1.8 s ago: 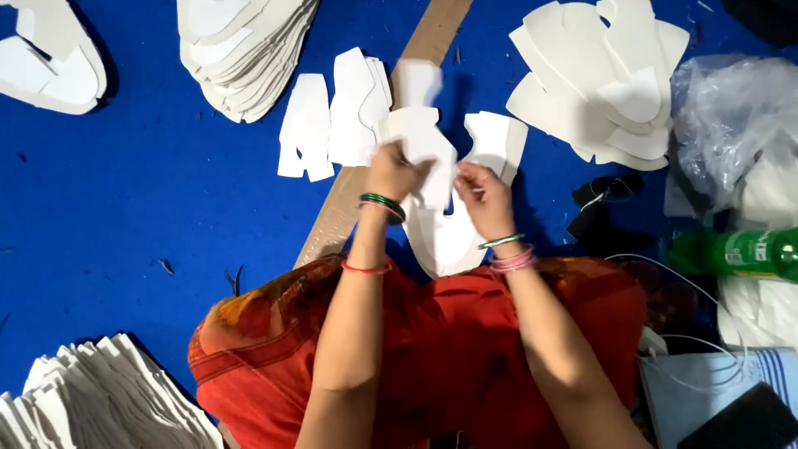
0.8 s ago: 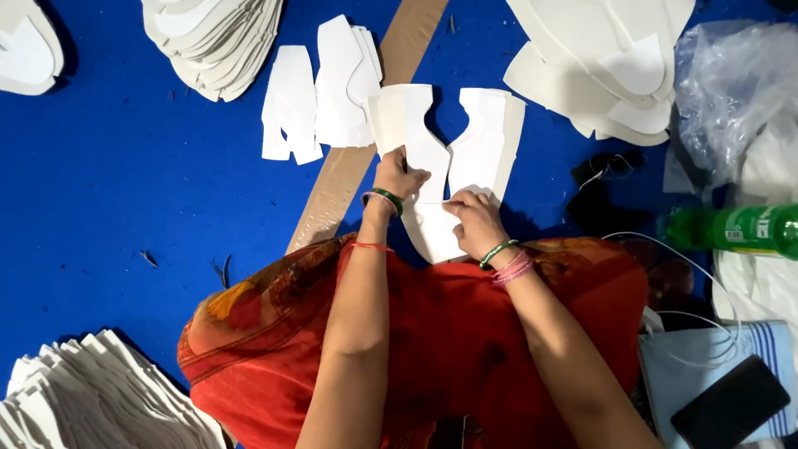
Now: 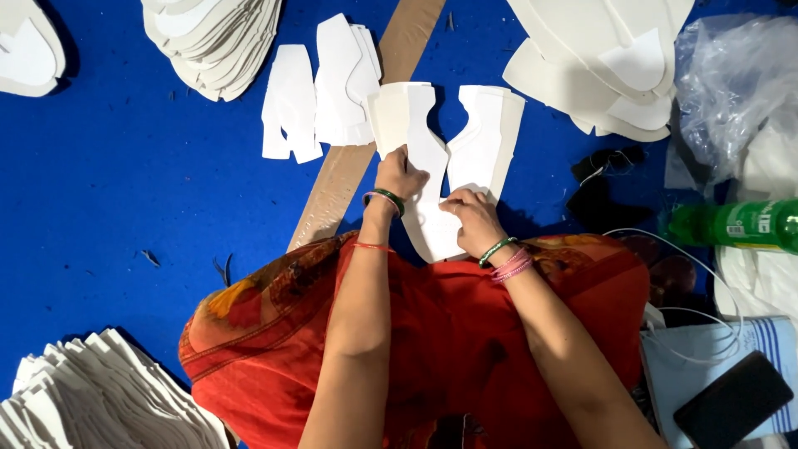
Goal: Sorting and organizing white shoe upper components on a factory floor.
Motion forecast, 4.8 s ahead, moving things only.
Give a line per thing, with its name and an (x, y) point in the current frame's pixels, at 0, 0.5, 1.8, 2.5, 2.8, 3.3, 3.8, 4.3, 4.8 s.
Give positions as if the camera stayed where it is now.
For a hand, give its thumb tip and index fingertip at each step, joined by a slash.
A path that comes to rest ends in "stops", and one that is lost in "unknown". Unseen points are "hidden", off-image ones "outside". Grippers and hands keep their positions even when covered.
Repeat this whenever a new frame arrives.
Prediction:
cream shoe upper with white toe patch: (607, 34) (607, 34) (607, 34) (607, 34) (607, 34) (607, 34) (619, 9) outside (480, 138)
left hand: (425, 175)/(416, 165) (425, 165)/(407, 156) (409, 105)/(405, 93) (408, 109)/(396, 95) (434, 124)/(420, 94) (447, 148)/(424, 114) (445, 142)/(417, 109) (486, 144)/(446, 117) (452, 146)/(442, 130)
right hand: (469, 226)/(442, 207) (462, 222)/(437, 204) (452, 220)/(440, 205) (450, 220)/(439, 207) (456, 225)/(441, 206) (454, 218)/(444, 202) (612, 78)/(635, 56) (587, 77)/(592, 68) (540, 141)/(527, 133)

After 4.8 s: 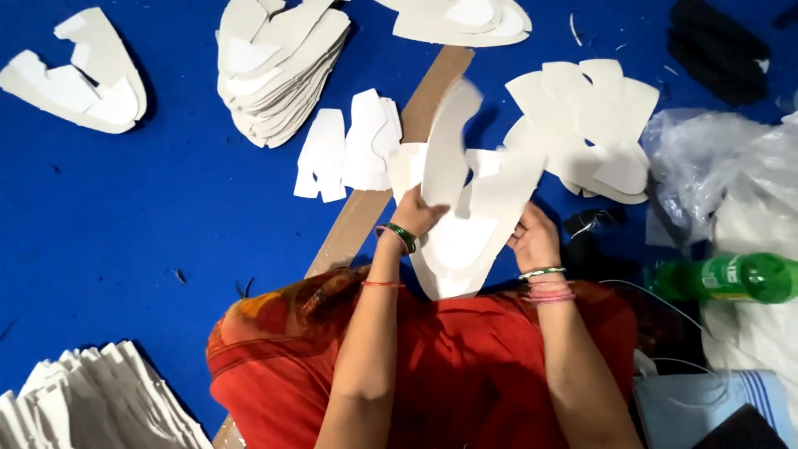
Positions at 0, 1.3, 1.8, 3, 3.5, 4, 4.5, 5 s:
cream shoe upper with white toe patch: (474, 200) (459, 233) stops
white shoe reinforcement piece: (365, 140) (414, 120) (481, 219) (433, 194) (435, 196) (435, 190) (437, 195) (444, 202)
left hand: (450, 201)/(442, 188) (380, 156)/(385, 141) (441, 184)/(439, 159) (438, 227)/(426, 221) (442, 215)/(416, 204) (422, 213)/(414, 210) (427, 217)/(415, 209) (428, 182)/(421, 184)
right hand: (524, 205)/(514, 198) (490, 223)/(499, 210) (493, 221)/(492, 205) (458, 277)/(450, 256) (465, 278)/(444, 249) (464, 274)/(443, 248) (455, 266)/(440, 240) (441, 262)/(441, 233)

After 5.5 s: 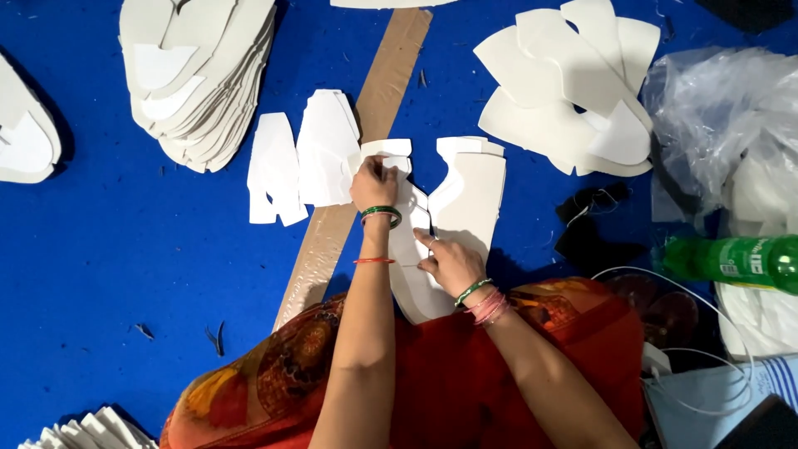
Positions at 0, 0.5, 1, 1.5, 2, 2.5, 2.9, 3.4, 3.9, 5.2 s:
white shoe reinforcement piece: (277, 167) (277, 167) (271, 171) (286, 152) (473, 198) (471, 211) (468, 200) (465, 196) (465, 197) (458, 206)
left hand: (394, 169)/(382, 163) (428, 191)/(400, 160) (302, 199)/(281, 192) (283, 154)/(268, 140) (462, 199)/(446, 161) (423, 232)/(408, 205) (424, 241)/(417, 217) (426, 241)/(416, 215) (434, 244)/(438, 238) (444, 286)/(434, 256)
right hand: (421, 264)/(415, 231) (422, 263)/(420, 235) (424, 268)/(421, 232) (427, 249)/(445, 204) (487, 203)/(483, 195) (484, 223)/(493, 210) (483, 213)/(493, 193) (480, 209)/(489, 190) (477, 209)/(488, 192) (482, 175)/(479, 160)

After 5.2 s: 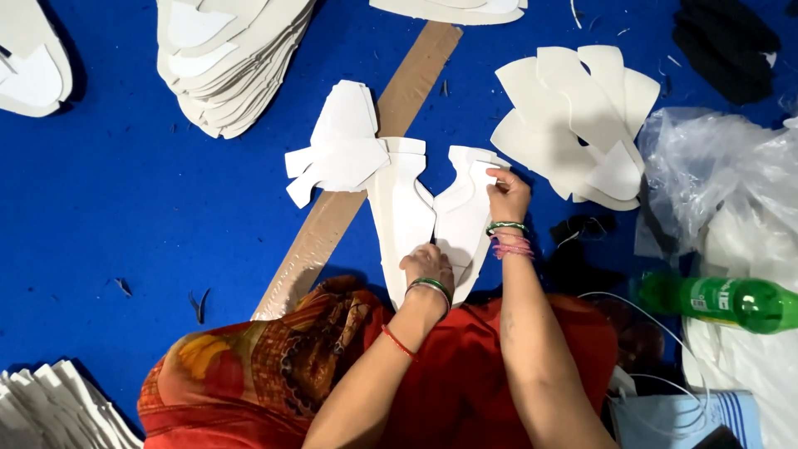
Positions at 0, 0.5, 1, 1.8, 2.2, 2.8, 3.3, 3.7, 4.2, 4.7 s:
white shoe reinforcement piece: (339, 160) (339, 160) (339, 160) (339, 160) (339, 160) (339, 160) (346, 168) (407, 99) (415, 133) (415, 133)
cream shoe upper with white toe patch: (587, 135) (587, 135) (587, 135) (595, 154) (466, 210) (449, 238) (440, 244) stops
white shoe reinforcement piece: hidden hidden hidden hidden hidden (356, 142) (354, 143) (356, 129) (448, 220) (409, 197)
left hand: (442, 287)/(435, 257) (446, 286)/(439, 262) (444, 284)/(443, 256) (519, 257)/(502, 218) (445, 235)/(427, 219) (383, 214)/(375, 205) (354, 180)/(357, 171) (339, 151)/(343, 135) (434, 221)/(423, 202) (406, 213)/(391, 210)
right hand: (488, 186)/(489, 171) (451, 192)/(484, 169) (496, 181)/(502, 174) (645, 183)/(641, 172) (516, 218)/(507, 217) (487, 234)/(496, 219) (442, 293)/(425, 259) (437, 257)/(434, 242) (470, 236)/(476, 204) (432, 274)/(433, 260)

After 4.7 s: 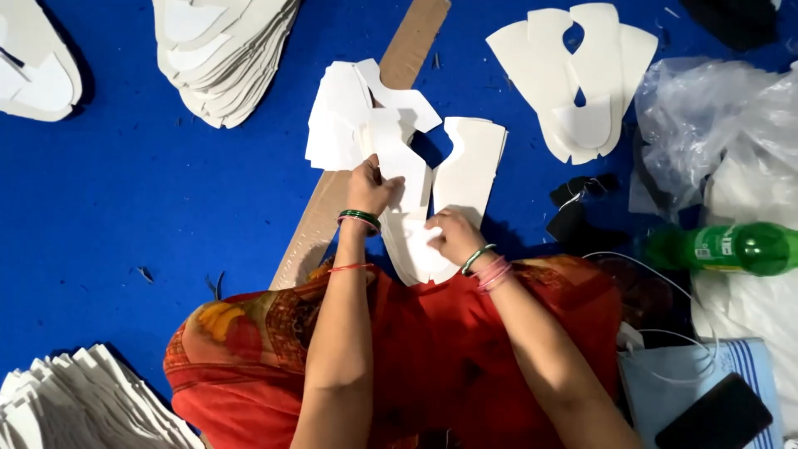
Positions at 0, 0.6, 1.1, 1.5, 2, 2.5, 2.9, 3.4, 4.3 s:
white shoe reinforcement piece: (401, 162) (410, 167) stops
left hand: (400, 177)/(386, 175) (411, 191)/(394, 190) (411, 189)/(398, 190) (414, 192)/(394, 189) (419, 184)/(399, 173) (411, 179)/(399, 178) (406, 177)/(394, 170) stops
right hand: (429, 235)/(429, 222) (438, 244)/(431, 236) (444, 240)/(434, 232) (441, 239)/(430, 225) (444, 246)/(426, 224) stops

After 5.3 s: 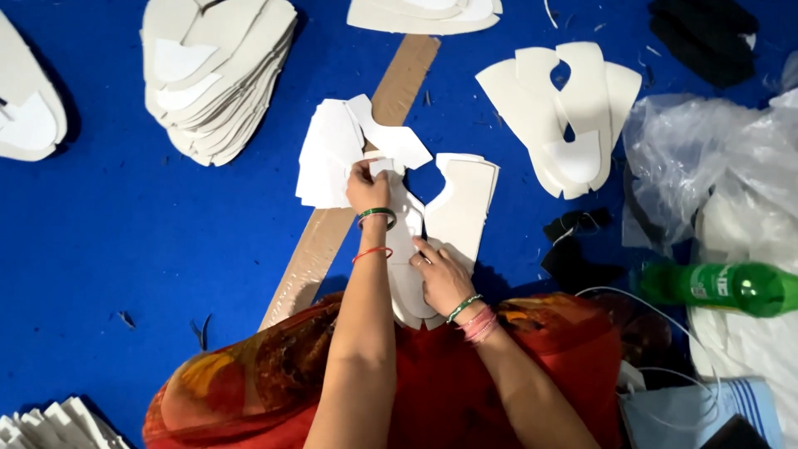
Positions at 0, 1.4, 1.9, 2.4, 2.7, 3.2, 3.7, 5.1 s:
white shoe reinforcement piece: (391, 137) (391, 137) (391, 137) (391, 137) (391, 137) (391, 137) (391, 137) (363, 145)
white shoe reinforcement piece: (324, 155) (324, 155) (324, 155) (324, 155) (324, 155) (324, 155) (324, 155) (185, 142)
left hand: (383, 172)/(375, 163) (386, 160)/(386, 143) (389, 158)/(388, 149) (388, 168)/(387, 150) (402, 201)/(384, 168) (393, 202)/(379, 175) (392, 206)/(374, 179) (150, 185)/(119, 179)

